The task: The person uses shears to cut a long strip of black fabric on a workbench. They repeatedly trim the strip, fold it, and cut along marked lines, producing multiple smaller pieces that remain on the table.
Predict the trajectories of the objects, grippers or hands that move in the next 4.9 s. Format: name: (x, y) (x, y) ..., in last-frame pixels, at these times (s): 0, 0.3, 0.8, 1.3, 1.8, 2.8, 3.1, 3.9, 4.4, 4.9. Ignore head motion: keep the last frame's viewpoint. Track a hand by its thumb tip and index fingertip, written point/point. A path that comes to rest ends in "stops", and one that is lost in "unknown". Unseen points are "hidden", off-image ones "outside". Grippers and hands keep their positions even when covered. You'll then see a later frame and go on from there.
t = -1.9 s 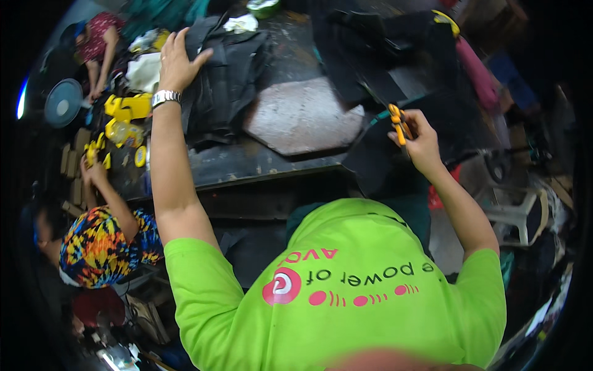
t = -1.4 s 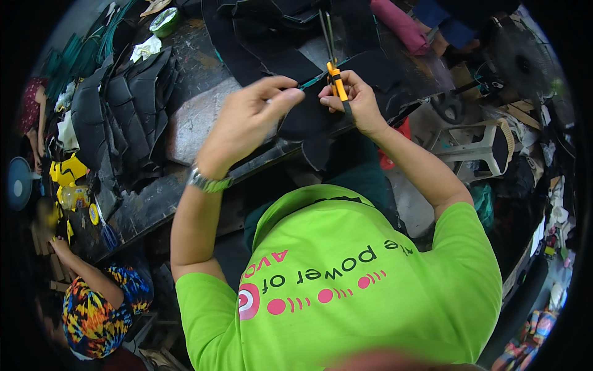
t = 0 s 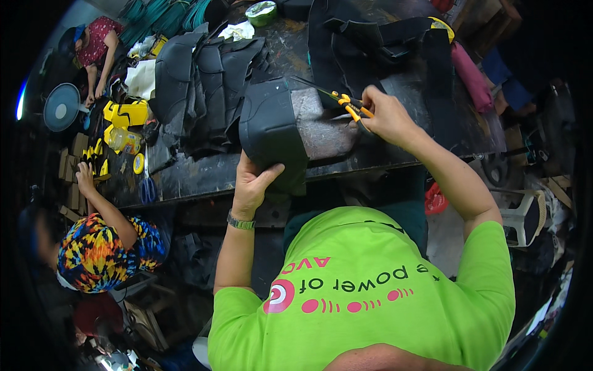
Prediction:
yellow and black shears: (341, 99) (342, 113) (269, 121) (269, 121) (269, 121) (269, 121) (304, 121) (318, 120) (346, 84) (380, 38)
black fabric panel: (271, 130) (298, 134) (305, 155) (315, 157) (310, 158) (294, 114) (161, 75) (197, 68) (193, 64) (193, 64)
black fabric panel: hidden hidden (361, 80) (361, 80) (361, 80) (361, 80) (361, 80) (361, 80) (350, 78) (337, 77)
left hand: (280, 168)/(267, 135) (293, 197)/(293, 170) (300, 155)/(302, 141) (310, 155)/(314, 145) (293, 135)/(285, 122) (266, 177)/(244, 148) (147, 60)/(122, 48) (200, 67)/(177, 45) (241, 67)/(239, 48) (324, 81)/(327, 74)
right hand: (357, 122)/(364, 104) (361, 123)/(350, 103) (318, 151)/(307, 119) (319, 135)/(317, 129) (321, 126)/(309, 132) (340, 74)/(334, 74) (315, 133)/(315, 126) (346, 131)/(344, 119) (356, 107)/(358, 107) (377, 50)/(380, 53)

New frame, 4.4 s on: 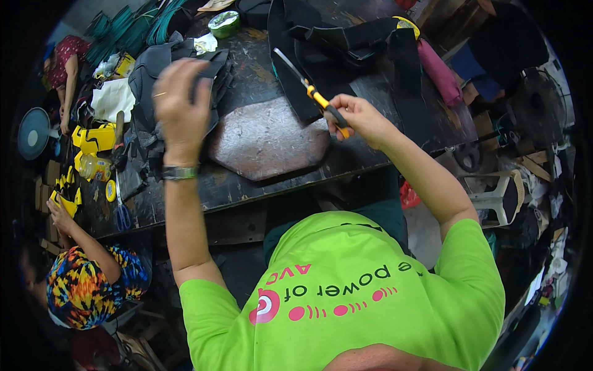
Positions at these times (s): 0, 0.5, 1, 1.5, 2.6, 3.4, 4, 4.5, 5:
yellow and black shears: (313, 93) (346, 42) (316, 92) (283, 103) (354, 169) (355, 175) (352, 180) (355, 168) (361, 163)
black fabric panel: (295, 83) (291, 63) (231, 179) (299, 194) (262, 142) (296, 123) (290, 151) (302, 156) (299, 149)
black fabric panel: (320, 88) (308, 88) (295, 88) (308, 81) stops
left hand: (206, 83)/(204, 63) (291, 91)/(294, 83) (186, 225)/(194, 208) (254, 147)/(237, 131) (260, 139)/(244, 112) (299, 117)/(289, 79) (288, 161)/(286, 99) (301, 165)/(300, 95) (297, 160)/(292, 101)
right hand: (325, 114)/(326, 114) (342, 54)/(345, 57) (322, 127)/(327, 112) (279, 136)/(292, 125) (367, 199)/(366, 184) (370, 199)/(362, 191) (373, 207)/(352, 191) (373, 196)/(364, 184) (392, 185)/(368, 176)

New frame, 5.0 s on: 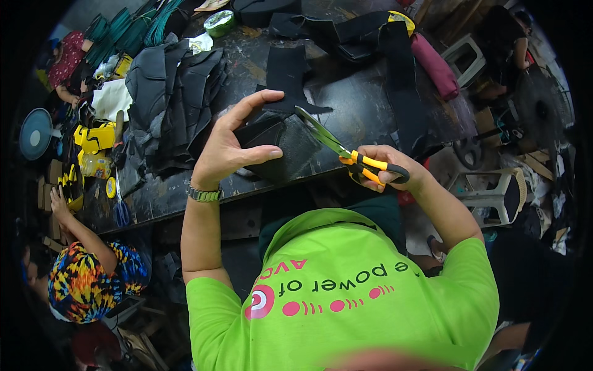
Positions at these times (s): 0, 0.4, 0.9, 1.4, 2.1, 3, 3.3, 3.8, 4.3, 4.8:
yellow and black shears: (348, 157) (346, 151) (346, 147) (395, 134) (354, 59) (363, 152) (353, 140) (347, 133) (414, 68) (382, 95)
black fabric panel: (283, 144) (292, 132) (289, 132) (291, 128) (341, 131) (303, 126) (303, 129) (309, 127) (358, 113) (143, 74)
left hand: (282, 155)/(277, 96) (287, 130)/(267, 97) (284, 120)/(277, 88) (293, 110)/(287, 89) (340, 129)/(335, 112) (298, 123)/(294, 86) (299, 126)/(298, 87) (306, 124)/(305, 81) (323, 161)/(322, 131) (146, 59)/(117, 45)
right hand: (381, 179)/(358, 171) (382, 172)/(336, 158) (379, 169)/(343, 163) (367, 167)/(380, 145) (350, 94)/(361, 76) (372, 185)/(372, 171) (367, 172)/(366, 159) (357, 164)/(354, 153) (383, 107)/(380, 84) (374, 124)/(368, 121)

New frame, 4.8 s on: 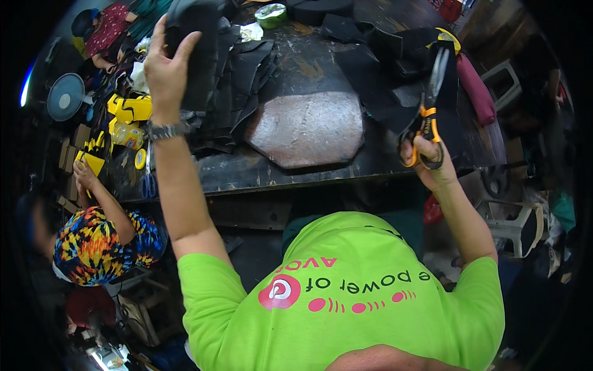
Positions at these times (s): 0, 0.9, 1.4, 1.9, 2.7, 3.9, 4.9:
yellow and black shears: (428, 111) (431, 159) (367, 160) (387, 166) (407, 151) (399, 127) (396, 156)
black fabric panel: (196, 51) (197, 66) (197, 66) (197, 66) hidden hidden hidden
black fabric panel: (375, 83) (371, 80) (310, 130) (319, 99) (233, 50) stops
black fabric panel: hidden (353, 32) (353, 32) (353, 32) (353, 32) (325, 126) (306, 75)
black fabric panel: hidden hidden hidden hidden hidden (364, 56) (315, 107)
left hand: (200, 38)/(170, 19) (371, 105)/(372, 97) (330, 183)/(345, 180) (306, 129)/(292, 82) (320, 75)/(330, 54) (355, 125)/(343, 106) (280, 78)/(279, 68)
right hand: (417, 139)/(411, 134) (418, 193)/(409, 157) (368, 179)/(372, 180) (384, 188)/(386, 187) (401, 169)/(400, 172) (396, 148)/(398, 145) (408, 180)/(384, 167)

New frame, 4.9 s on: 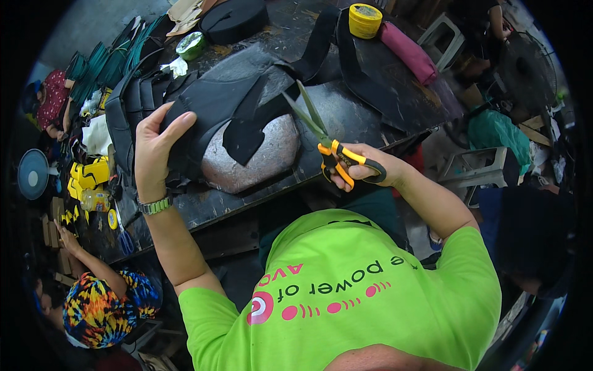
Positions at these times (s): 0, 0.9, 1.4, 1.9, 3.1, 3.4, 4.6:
yellow and black shears: (330, 148) (335, 130) (336, 116) (331, 116) (328, 120) (326, 127) (326, 118)
black fabric panel: (222, 100) (240, 123) (263, 108) (271, 100) (267, 116) (268, 118) (109, 123)
left hand: (193, 115)/(192, 104) (208, 136)/(205, 122) (235, 131)/(229, 123) (248, 138)/(235, 123) (250, 166)/(236, 153) (253, 167)/(239, 155) (114, 147)/(101, 130)
right hand: (347, 170)/(324, 162) (344, 158)/(341, 148) (362, 131)/(339, 147) (362, 128)/(334, 153) (343, 139)/(333, 141) (344, 147)/(329, 150) (335, 140)/(323, 135)

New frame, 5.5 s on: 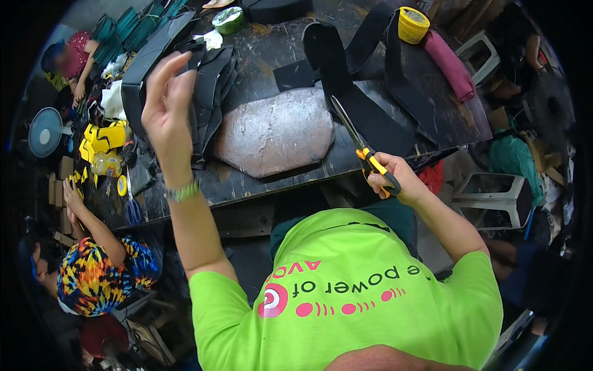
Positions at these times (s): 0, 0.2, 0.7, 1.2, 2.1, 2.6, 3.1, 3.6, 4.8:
yellow and black shears: (365, 154) (363, 156) (391, 144) (421, 132) (391, 138) (389, 120) (411, 114) (356, 182) (339, 154)
black fabric panel: (350, 93) (350, 93) (350, 93) (348, 84) (138, 96) (140, 101) stops
black fabric panel: (361, 46) (361, 46) (361, 46) (361, 46) (361, 46) (352, 57) (332, 92) (246, 153) (270, 177)
black fabric panel: (400, 85) (400, 85) (400, 85) (400, 85) (400, 85) (400, 85) (401, 96) (364, 123) (377, 133)
left hand: (175, 84)/(164, 60) (184, 66)/(162, 47) (268, 91)/(278, 80) (345, 97)/(351, 74) (115, 56)/(116, 57) (360, 71)/(353, 51) (283, 80)/(283, 76) (198, 144)/(210, 133) (232, 188)/(229, 174)
right hand: (366, 177)/(371, 172) (364, 179)/(370, 174) (390, 167)/(382, 156) (420, 164)/(407, 139) (390, 160)/(387, 158) (389, 132)/(387, 142) (413, 135)/(401, 131) (369, 208)/(365, 198) (349, 178)/(337, 171)

